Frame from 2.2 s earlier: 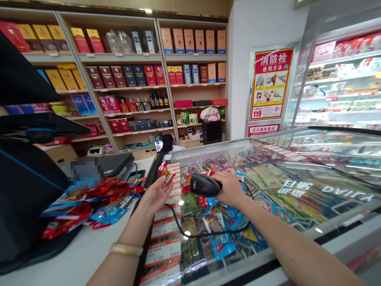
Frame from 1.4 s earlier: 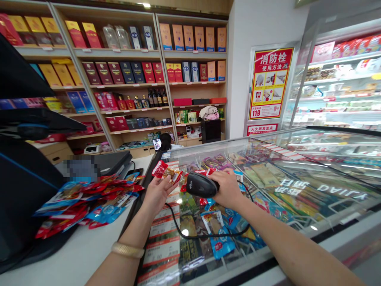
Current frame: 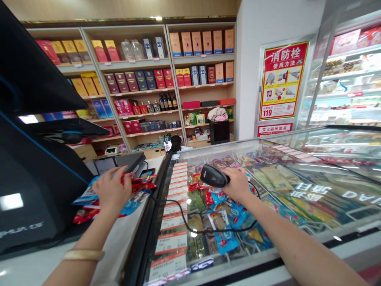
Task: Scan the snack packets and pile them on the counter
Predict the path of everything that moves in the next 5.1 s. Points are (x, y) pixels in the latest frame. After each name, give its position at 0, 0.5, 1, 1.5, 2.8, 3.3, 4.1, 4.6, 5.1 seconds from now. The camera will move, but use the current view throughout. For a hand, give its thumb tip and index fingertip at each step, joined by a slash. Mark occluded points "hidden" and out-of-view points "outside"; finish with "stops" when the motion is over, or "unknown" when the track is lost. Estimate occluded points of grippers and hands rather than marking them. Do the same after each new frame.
black barcode scanner: (215, 176) (218, 173) (218, 174) (216, 179) (216, 177) (218, 173) (219, 173) (210, 192) (210, 188)
red snack packet: (196, 183) (200, 182) (183, 174) (183, 175) (141, 197) stops
left hand: (127, 174)/(129, 169) (197, 190)/(198, 181) (177, 176)/(180, 177) (176, 174)/(178, 175) (134, 214)/(143, 200) (191, 196)/(195, 188) (172, 179)/(167, 176) (175, 177)/(171, 174) (175, 178)/(170, 174)
right hand: (221, 182)/(218, 177) (221, 179)/(220, 174) (221, 180)/(221, 175) (221, 184)/(219, 180) (222, 183)/(219, 179) (221, 180)/(220, 175) (221, 180)/(220, 175) (215, 197)/(211, 190) (215, 193)/(211, 186)

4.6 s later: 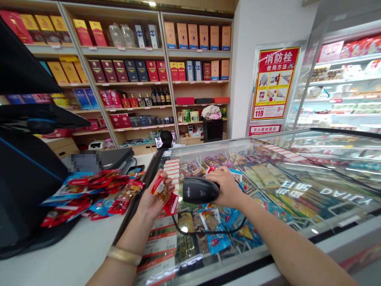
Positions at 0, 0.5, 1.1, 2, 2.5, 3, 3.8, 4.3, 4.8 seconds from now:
black barcode scanner: (202, 191) (203, 187) (204, 183) (209, 172) stops
red snack packet: (164, 194) (164, 193) (132, 188) (115, 213) stops
clear packet of orange snack: hidden hidden hidden hidden (191, 175) (187, 163) (186, 163) (154, 175) (125, 194)
left hand: (165, 175)/(161, 171) (165, 176)/(160, 172) (123, 182)/(128, 181) (198, 187)/(198, 194) (188, 182)/(181, 184) (182, 175)/(174, 178) (181, 174)/(173, 178) (144, 184)/(136, 188) (112, 199)/(106, 200)
right hand: (207, 196)/(204, 188) (207, 191)/(203, 185) (209, 187)/(206, 182) (214, 178)/(212, 173) (213, 178)/(213, 172) (210, 180)/(210, 176) stops

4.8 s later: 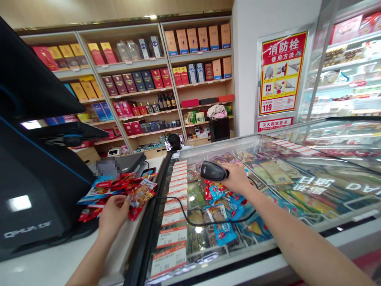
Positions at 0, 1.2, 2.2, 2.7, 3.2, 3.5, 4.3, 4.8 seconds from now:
black barcode scanner: (214, 172) (217, 168) (207, 188) (210, 183) (211, 179) (213, 175) (215, 169) (221, 162)
blue snack packet: (220, 224) (187, 195) (175, 196) (174, 195) (147, 189) (131, 186) (140, 188) (140, 188)
blue snack packet: hidden hidden hidden hidden hidden hidden (213, 187) (191, 178)
left hand: (130, 198)/(126, 199) (184, 181)/(184, 182) (183, 186)/(181, 185) (175, 180)/(173, 182) unknown
right hand: (215, 178)/(218, 175) (219, 175)/(219, 169) (213, 193)/(209, 186) (213, 188)/(209, 181) (214, 185)/(211, 176) (216, 181)/(214, 175) (217, 176)/(218, 170) (220, 170)/(223, 166)

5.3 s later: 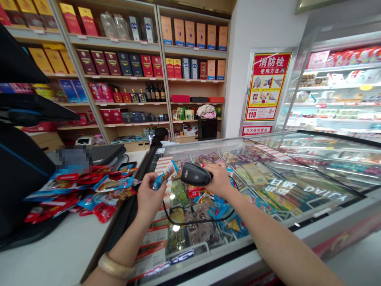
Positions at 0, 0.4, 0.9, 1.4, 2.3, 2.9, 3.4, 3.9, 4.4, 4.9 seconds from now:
blue snack packet: (166, 175) (166, 175) (117, 176) (123, 177) (112, 185) stops
red snack packet: hidden hidden hidden (196, 188) (196, 188) (192, 184) (190, 186) (174, 179) (172, 173) (172, 173)
left hand: (166, 181)/(158, 180) (166, 182)/(159, 181) (117, 179)/(117, 175) (123, 184)/(123, 179) (201, 201)/(204, 188) (186, 194)/(189, 187) (185, 192)/(189, 193) (164, 175)/(162, 179) (169, 174)/(166, 179) (170, 175)/(166, 180)

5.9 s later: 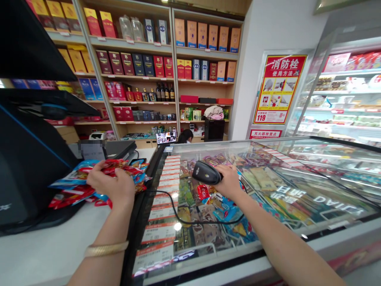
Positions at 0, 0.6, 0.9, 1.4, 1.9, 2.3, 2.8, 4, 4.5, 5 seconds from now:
black barcode scanner: (208, 173) (214, 165) (212, 166) (216, 163) (209, 174) (207, 177) (229, 158) (233, 159) (232, 160) (212, 170)
red snack packet: (204, 192) (204, 192) (206, 195) (186, 185) (173, 173) (171, 172) (122, 168) hidden hidden hidden
blue snack packet: hidden hidden hidden hidden hidden hidden (215, 202) (215, 202) (186, 184) (185, 179)
left hand: (120, 171)/(108, 163) (202, 195)/(204, 178) (205, 201)/(210, 188) (188, 183)/(189, 184) (168, 168)/(165, 170) (167, 169)/(165, 170) (121, 166)/(124, 166) (205, 211)/(215, 198) (189, 186)/(190, 186) (176, 178)/(174, 181)
right hand: (210, 181)/(210, 174) (217, 173)/(216, 168) (216, 173)/(216, 168) (217, 171)/(219, 166) (213, 180)/(212, 175) (212, 183)/(209, 177) (229, 164)/(231, 162) (234, 165)/(236, 164) (232, 165)/(235, 164) (216, 177)/(215, 172)

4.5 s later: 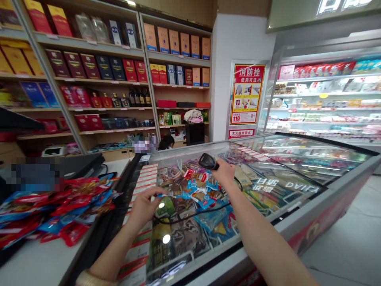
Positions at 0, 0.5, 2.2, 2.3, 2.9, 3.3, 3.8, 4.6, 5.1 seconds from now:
black barcode scanner: (209, 163) (189, 177) (185, 183) (186, 182) (191, 175) (195, 170) (208, 162) (206, 161) (186, 183)
blue snack packet: (161, 195) (159, 190) hidden (85, 178) (48, 195) (47, 198) (66, 204) stops
blue snack packet: hidden hidden hidden hidden hidden (201, 198) (201, 198) (167, 181) (154, 182)
left hand: (164, 197)/(166, 197) (149, 191)/(148, 194) unknown
right hand: (209, 168)/(212, 167) (193, 183)/(192, 177) (187, 190)/(187, 183) (188, 188)/(188, 183) (195, 181)/(193, 176) (197, 177)/(197, 172) (210, 168)/(212, 166) (207, 168)/(209, 167) (191, 188)/(188, 181)

